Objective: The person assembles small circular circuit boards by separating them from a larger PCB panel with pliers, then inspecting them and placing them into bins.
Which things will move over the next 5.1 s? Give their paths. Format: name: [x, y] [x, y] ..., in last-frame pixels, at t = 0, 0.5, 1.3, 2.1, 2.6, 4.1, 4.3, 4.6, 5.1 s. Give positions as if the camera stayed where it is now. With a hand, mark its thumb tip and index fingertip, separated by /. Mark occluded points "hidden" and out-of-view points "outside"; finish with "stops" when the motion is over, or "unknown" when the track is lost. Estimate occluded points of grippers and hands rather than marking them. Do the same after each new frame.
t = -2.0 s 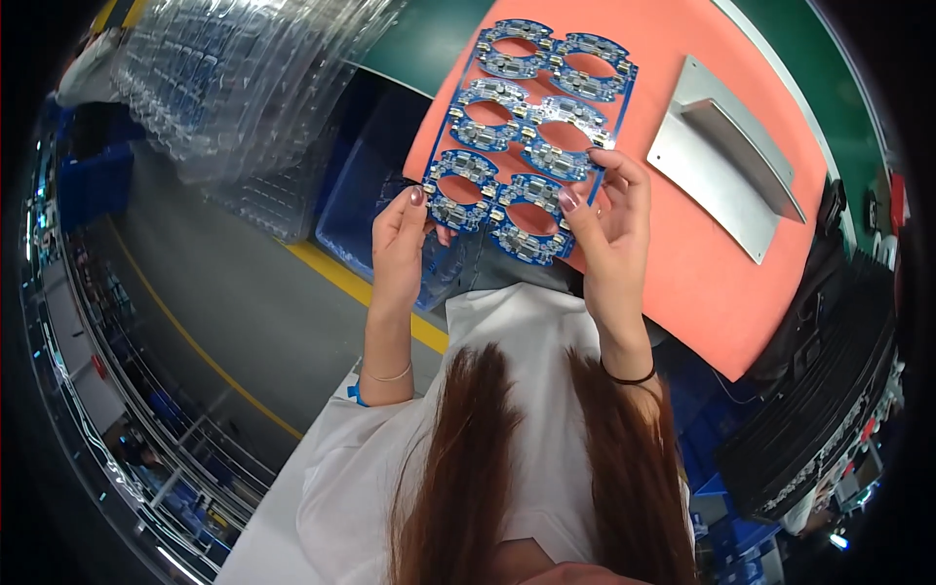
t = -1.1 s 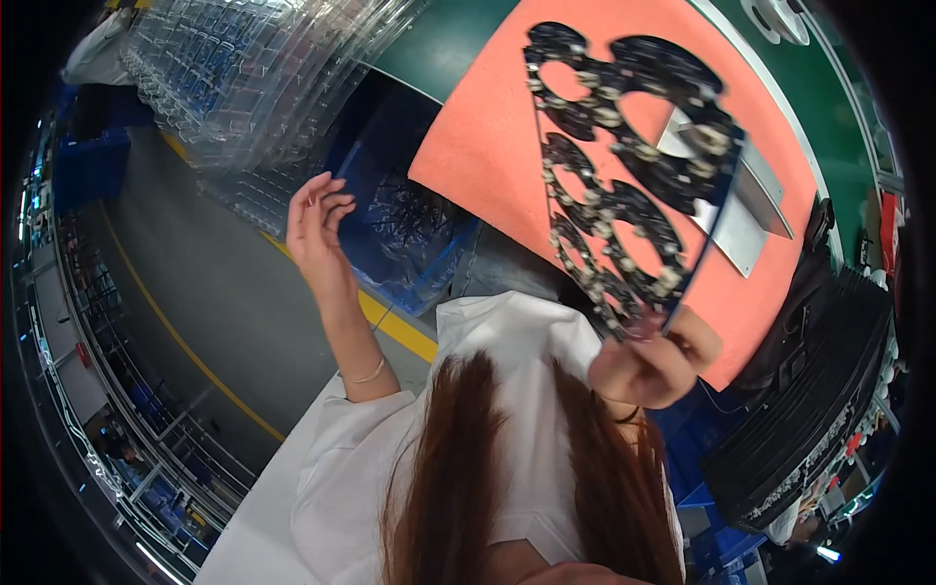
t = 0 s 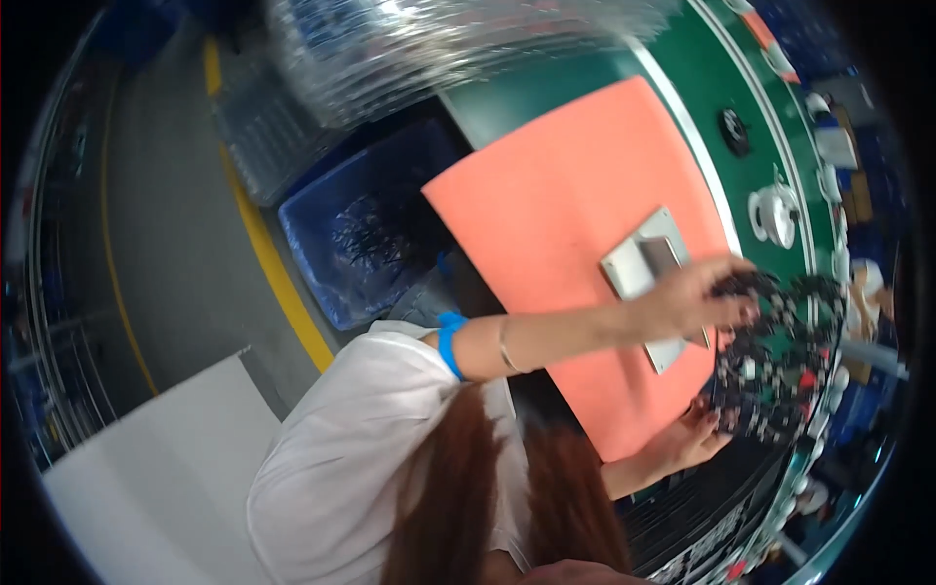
blue circuit board panel: [775, 358] [769, 277] [758, 262] [757, 270] [754, 271] [753, 283] [754, 285] [755, 293] [756, 296]
thin blue edge strip: hidden hidden [734, 284] [734, 288] [730, 288] [721, 287] [722, 284] [722, 274] [603, 257]
left hand: [746, 319]/[755, 292] [741, 237]/[746, 233] [741, 224]/[729, 229] [746, 232]/[728, 238] [745, 230]/[723, 239] [713, 242]/[696, 243] [715, 238]/[699, 243] [715, 228]/[701, 236] [569, 191]/[559, 205]
right hand: [714, 413]/[726, 401] [755, 327]/[765, 322] [753, 315]/[753, 314] [749, 325]/[750, 317] [749, 323]/[744, 314] [765, 333]/[763, 321] [764, 337]/[763, 327] [764, 347]/[765, 339] [762, 358]/[766, 351]

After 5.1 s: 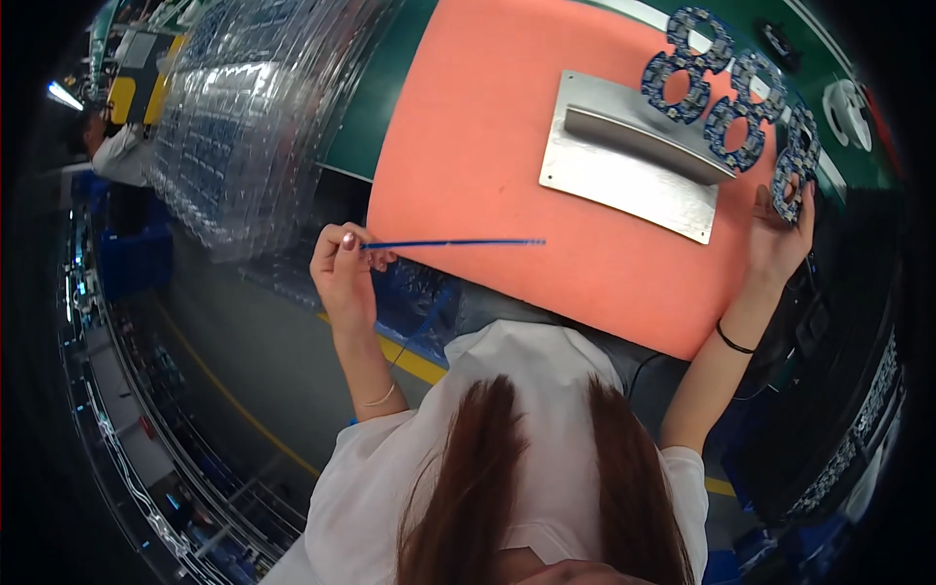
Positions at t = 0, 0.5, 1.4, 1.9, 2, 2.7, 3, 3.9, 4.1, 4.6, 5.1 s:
blue circuit board panel: [743, 107] [732, 108] [735, 246] [724, 260] [745, 229] [687, 18] [701, 51] [665, 67] [666, 68] [654, 68] [650, 67]
thin blue edge strip: hidden hidden hidden hidden hidden [674, 84] [708, 106] [690, 111] [688, 109] [674, 117] [674, 117]
figure-eight circuit board pair: hidden hidden hidden hidden hidden hidden hidden hidden hidden [609, 27] [603, 50]
small round circuit board: hidden hidden hidden hidden hidden hidden hidden hidden hidden [709, 71] [724, 95]
left hand: [349, 236]/[358, 248] [375, 299]/[385, 302] [350, 198]/[328, 106] [781, 255]/[769, 223] [776, 177]/[768, 158] outside [601, 21]/[603, 12] [593, 53]/[593, 47] [594, 52]/[594, 46] [600, 46]/[601, 56] [557, 42]/[554, 44]
right hand: [803, 191]/[803, 178] [792, 191]/[783, 181] [854, 322]/[838, 277] [855, 298]/[830, 271] [880, 282]/[851, 247] [796, 137]/[791, 101] [802, 144]/[804, 114] [778, 124]/[775, 104] [774, 120]/[770, 104] [752, 99]/[734, 97] [783, 115]/[792, 116]

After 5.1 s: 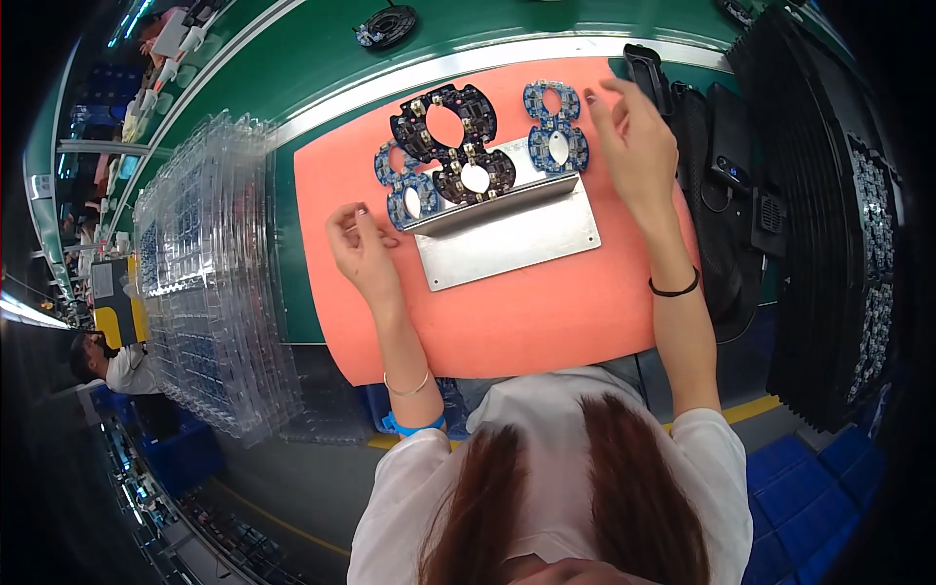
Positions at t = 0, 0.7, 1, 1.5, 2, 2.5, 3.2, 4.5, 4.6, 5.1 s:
small round circuit board: [551, 104] [551, 104] [551, 104] [551, 104] [566, 97] [571, 64] [419, 219] [565, 79] [570, 81] [562, 58]
small round circuit board: [557, 148] [557, 148] [557, 148] [557, 148] [587, 143] [651, 126] [153, 190] [483, 68] [488, 70] [492, 59]
left hand: [366, 208]/[369, 206] [407, 212]/[412, 213] [405, 210]/[412, 218] [325, 410]/[338, 416] [419, 391]/[429, 395] [335, 443]/[349, 431] unknown
right hand: [589, 106]/[605, 92] [502, 199]/[511, 176] [540, 161]/[554, 164] [612, 115]/[621, 119] [601, 131]/[606, 93] [702, 94]/[680, 73] [743, 506]/[751, 564] [596, 1]/[602, 74] outside/[611, 77] outside/[599, 54]

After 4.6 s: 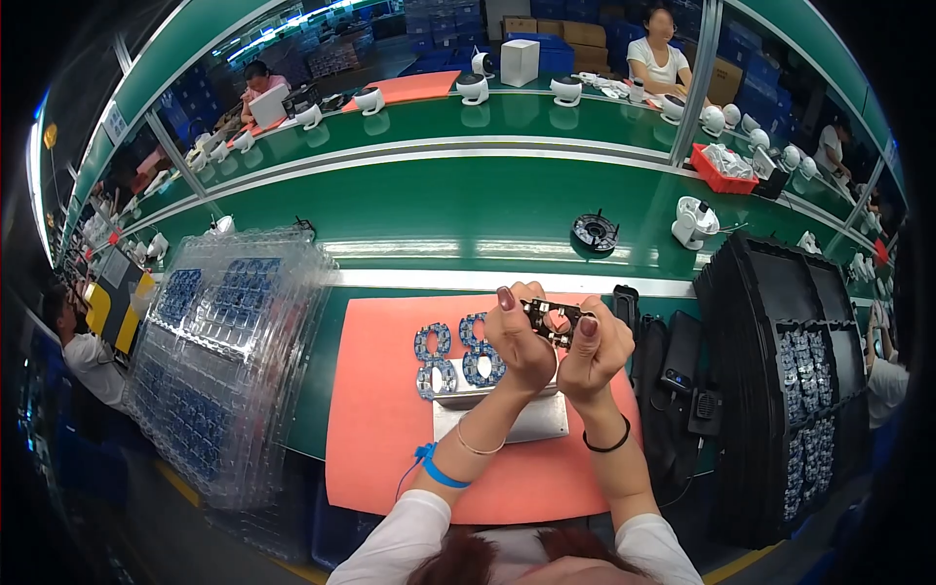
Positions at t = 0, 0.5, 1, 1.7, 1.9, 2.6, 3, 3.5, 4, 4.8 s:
small round circuit board: [562, 323] [561, 311] [581, 318] [727, 336] [824, 358] [804, 278] [786, 261] stops
small round circuit board: [526, 313] [530, 307] [523, 308] [542, 286] [525, 285] [547, 263] [532, 257] [531, 255] [536, 248] [555, 272]
left hand: [498, 292]/[533, 321] [506, 279]/[535, 318] [500, 250]/[524, 309] [556, 232]/[582, 287] [540, 243]/[570, 283] [569, 222]/[590, 243] [552, 215]/[573, 232] [554, 212]/[571, 236] [557, 205]/[572, 230] [552, 230]/[570, 249]
right hand: [579, 308]/[577, 329] [590, 296]/[575, 319] [612, 285]/[574, 341] [766, 343]/[753, 349] [838, 362]/[831, 371] [811, 263]/[808, 268] [796, 256]/[790, 257] [803, 251]/[802, 258] [791, 280]/[795, 274] [749, 242]/[745, 237]

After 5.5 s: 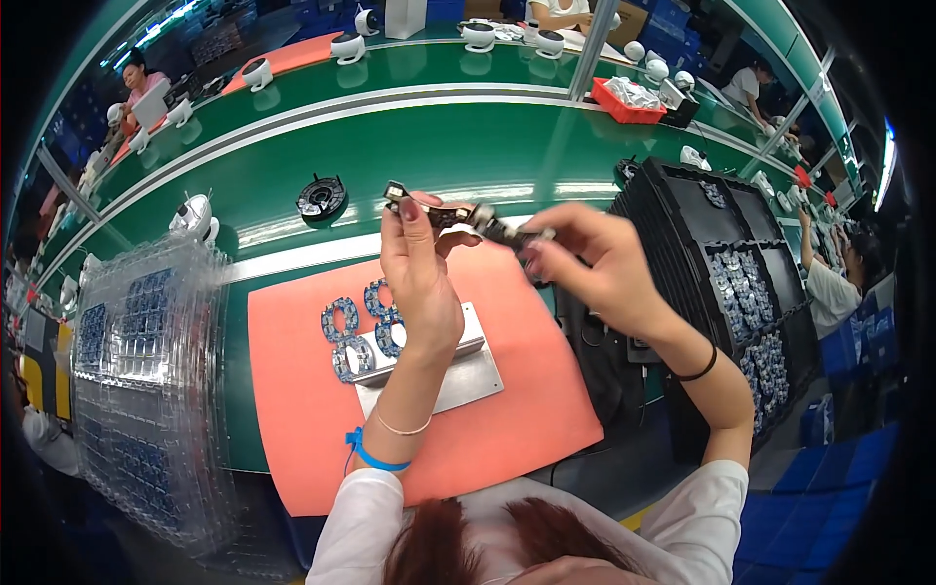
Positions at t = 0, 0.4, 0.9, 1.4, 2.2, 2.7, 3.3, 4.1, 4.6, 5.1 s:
small round circuit board: [461, 219] [535, 233] [572, 230] [684, 152] [730, 207] [728, 208] [727, 211] [718, 211] hidden hidden
left hand: [405, 204]/[434, 202] [532, 237]/[523, 214] [564, 228]/[573, 215] [580, 222]/[576, 196] [531, 195]/[539, 189] [532, 199]/[542, 197] [524, 195]/[538, 194] [490, 196]/[506, 191] [283, 228]/[301, 200] [171, 290]/[177, 253]
right hand: [536, 251]/[524, 233] [576, 240]/[565, 225] [593, 251]/[587, 233] [698, 161]/[695, 168] [731, 206]/[736, 215] [731, 204]/[738, 212] [726, 205]/[735, 211] [712, 201]/[720, 201] [606, 181]/[604, 172] [388, 322]/[385, 300]

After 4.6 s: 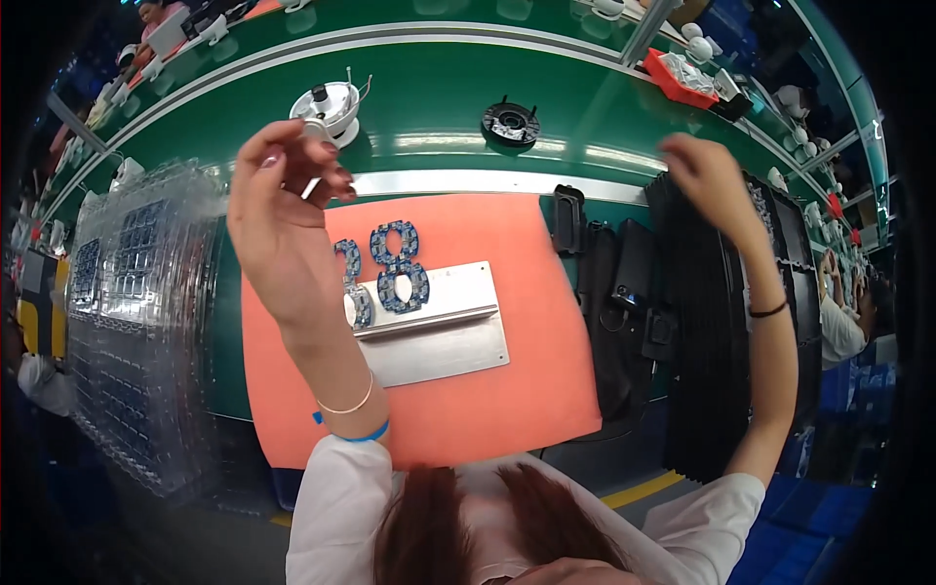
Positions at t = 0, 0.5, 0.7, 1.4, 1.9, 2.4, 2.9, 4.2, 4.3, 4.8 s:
blue circuit board panel: [398, 266] [401, 265] [400, 250] [456, 203] [528, 206] [531, 204] [516, 192] [496, 174] stops
left hand: [267, 163]/[295, 126] [127, 243]/[137, 196] [145, 214]/[161, 170] [366, 148]/[395, 211] [462, 141]/[491, 209] [468, 141]/[497, 217] [445, 114]/[511, 190] [444, 128]/[502, 173] [437, 124]/[496, 177] [443, 113]/[496, 188]
right hand: [670, 162]/[668, 151] [395, 276]/[395, 250] [393, 258]/[395, 229] [569, 219]/[584, 154] [618, 180]/[566, 213] [629, 167]/[566, 195] [605, 135]/[564, 182] [567, 124]/[537, 167] [561, 122]/[527, 167] [569, 117]/[522, 153]

